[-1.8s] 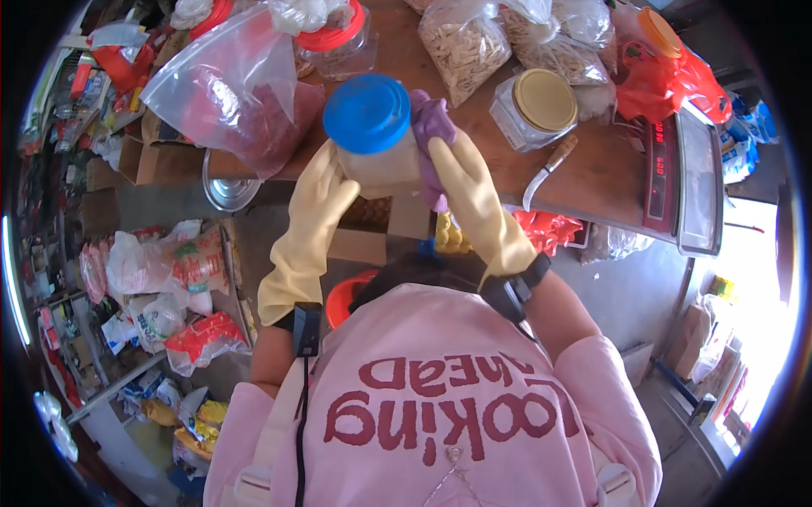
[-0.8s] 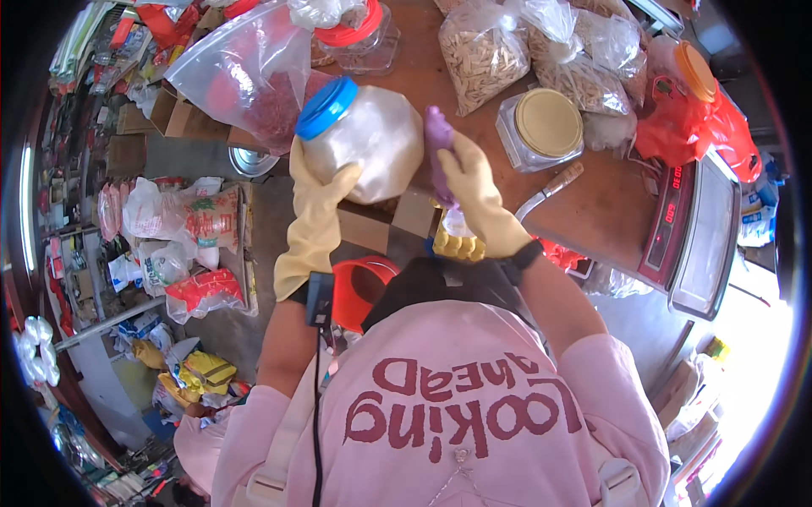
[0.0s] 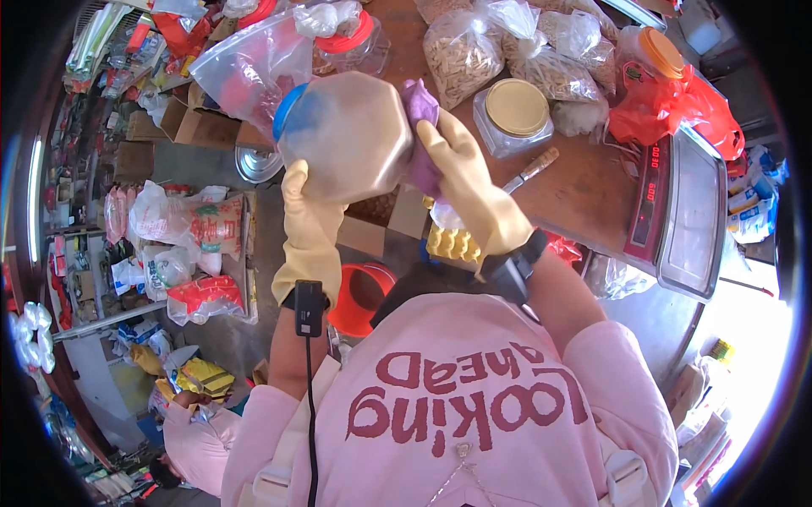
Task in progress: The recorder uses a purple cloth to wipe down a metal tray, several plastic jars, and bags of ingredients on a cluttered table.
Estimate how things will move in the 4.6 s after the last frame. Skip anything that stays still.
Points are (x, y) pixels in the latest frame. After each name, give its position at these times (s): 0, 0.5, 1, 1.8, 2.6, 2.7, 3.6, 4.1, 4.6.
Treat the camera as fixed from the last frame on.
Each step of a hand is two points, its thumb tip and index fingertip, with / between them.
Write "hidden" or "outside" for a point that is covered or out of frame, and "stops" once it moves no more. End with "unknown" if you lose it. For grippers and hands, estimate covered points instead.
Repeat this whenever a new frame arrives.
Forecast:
plastic jar with blue lid: (345, 137) (358, 108) (381, 96) (314, 169) (351, 117) (356, 111) (345, 96) stops
purple cloth: (421, 129) (413, 179) (362, 145) (406, 193) (427, 144) (436, 159) (424, 189) (499, 214) (476, 178)
large knotted clear bag of pale dried strips: (462, 53) (462, 53) (462, 53) (462, 53) (462, 53) (462, 53) (463, 44) (461, 39) (311, 10)
left hand: (304, 168)/(316, 139) (347, 140)/(286, 115) (317, 139)/(349, 118) (324, 204)/(256, 181) (369, 157)/(308, 121) (370, 150)/(314, 114) (473, 88)/(440, 47) (459, 58)/(435, 43) (318, 35)/(291, 25)
right hand: (421, 121)/(404, 111) (420, 178)/(405, 149) (398, 209)/(371, 182) (409, 188)/(392, 171) (437, 172)/(429, 160) (448, 188)/(442, 177) (445, 197)/(438, 182) (519, 237)/(513, 212) (502, 193)/(494, 165)

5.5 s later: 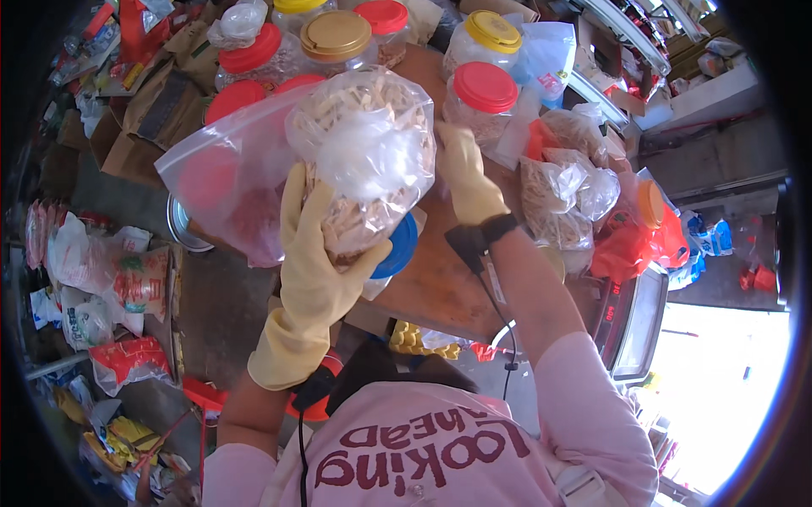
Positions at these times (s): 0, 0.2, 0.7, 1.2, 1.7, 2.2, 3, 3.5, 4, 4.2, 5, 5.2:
purple cloth: hidden hidden (473, 165) (443, 164) (464, 215) (470, 214) (580, 335) (565, 298) (478, 214) (484, 195) (559, 307) (533, 278)
square clear jar with pale gold lid: (552, 264) (552, 264) (552, 264) (552, 264) (552, 264) (552, 264) (541, 274) (477, 232) (475, 210) stops
curved knife with wooden handle: (517, 320) (517, 320) (517, 320) (517, 320) (517, 320) (517, 320) (517, 320) (517, 320) (517, 320) (517, 320) (520, 336) (508, 291)
left hand: (378, 248)/(323, 177) (374, 249)/(324, 179) (384, 238)/(341, 162) (341, 259)/(263, 194) (416, 324)/(419, 289) (406, 321)/(409, 281) (516, 298)/(519, 225) (473, 252)/(449, 195) (451, 298)/(446, 277) (450, 280)/(445, 242) (522, 283)/(516, 277) (479, 254)/(467, 225)
right hand: (430, 151)/(427, 136) (425, 165)/(414, 148) (487, 189)/(475, 175) (464, 182)/(449, 167) (491, 217)/(475, 203) (462, 257)/(459, 248) (579, 344)/(584, 328) (557, 304)/(570, 280) (481, 242)/(488, 210) (486, 243)/(489, 201) (557, 311)/(568, 293) (534, 283)/(535, 261)

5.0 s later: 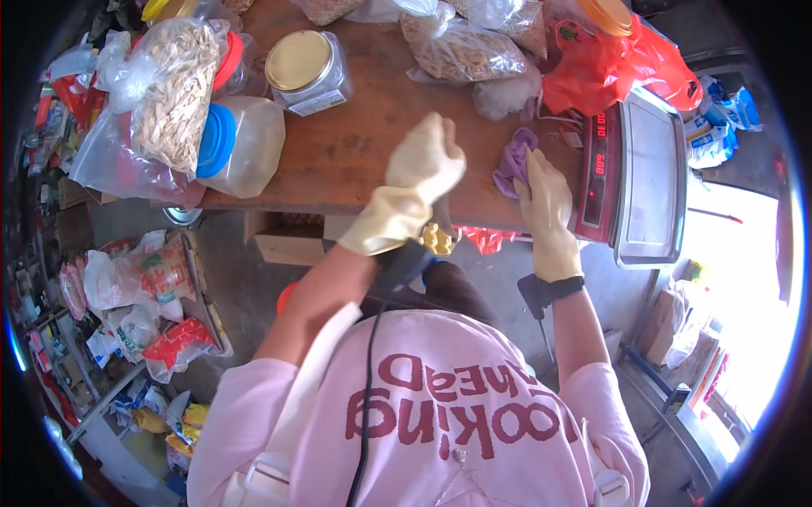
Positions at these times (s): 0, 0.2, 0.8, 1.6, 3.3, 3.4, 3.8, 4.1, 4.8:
purple cloth: (514, 162) (449, 127) (501, 153) (522, 140) (521, 154) stops
curved knife with wooden handle: (443, 203) (343, 138) (339, 157) (373, 126) (363, 140) stops
knotted clear bag of brown dried strips: (462, 51) (462, 51) (462, 51) (462, 51) (290, 224) (297, 225) (324, 202) (344, 199) (316, 194)
knotted clear bag of pale grains: (505, 15) (505, 15) (505, 15) (505, 15) (496, 17) (501, 13) (703, 171) (675, 190) (684, 186)
left hand: (446, 139)/(437, 134) (338, 114)/(310, 90) (325, 163)/(309, 178) (410, 158)/(391, 129) (252, 253)/(249, 203) (248, 253)/(246, 204) (265, 212)/(267, 163) (300, 205)/(298, 152) (296, 229)/(285, 174)
right hand: (523, 171)/(528, 144) (466, 136)/(455, 108) (491, 167)/(494, 154) (523, 165)/(533, 140) outside outside (723, 144)/(721, 127) (694, 171)/(697, 167) (457, 38)/(456, 7)

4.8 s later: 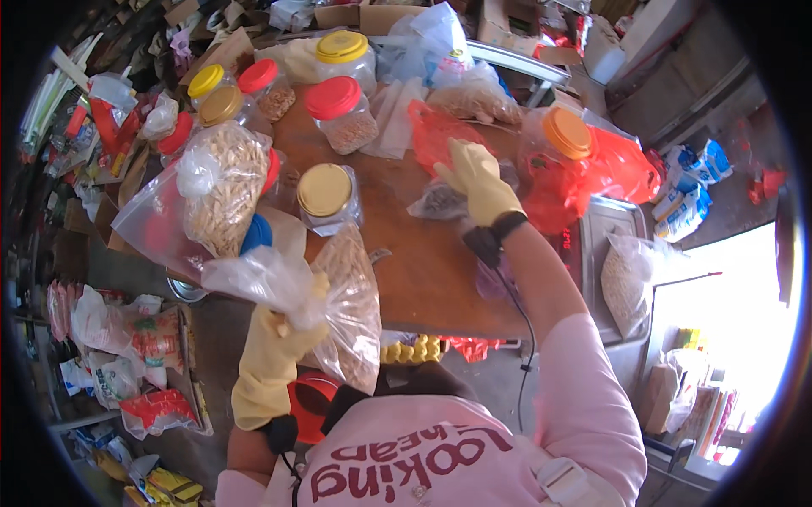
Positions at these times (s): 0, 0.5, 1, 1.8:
knotted clear bag of brown dried strips: (340, 304) (330, 300) (398, 236) (391, 232)
small red plastic bag of ingredients: (439, 136) (456, 141) (475, 132) (512, 264)
left hand: (324, 328)/(317, 285) (324, 338)/(318, 291) (406, 250)/(390, 229) (466, 274)/(452, 262)
right hand: (452, 178)/(452, 150) (457, 119)/(458, 121) (516, 106)/(515, 89) (579, 228)/(569, 226)

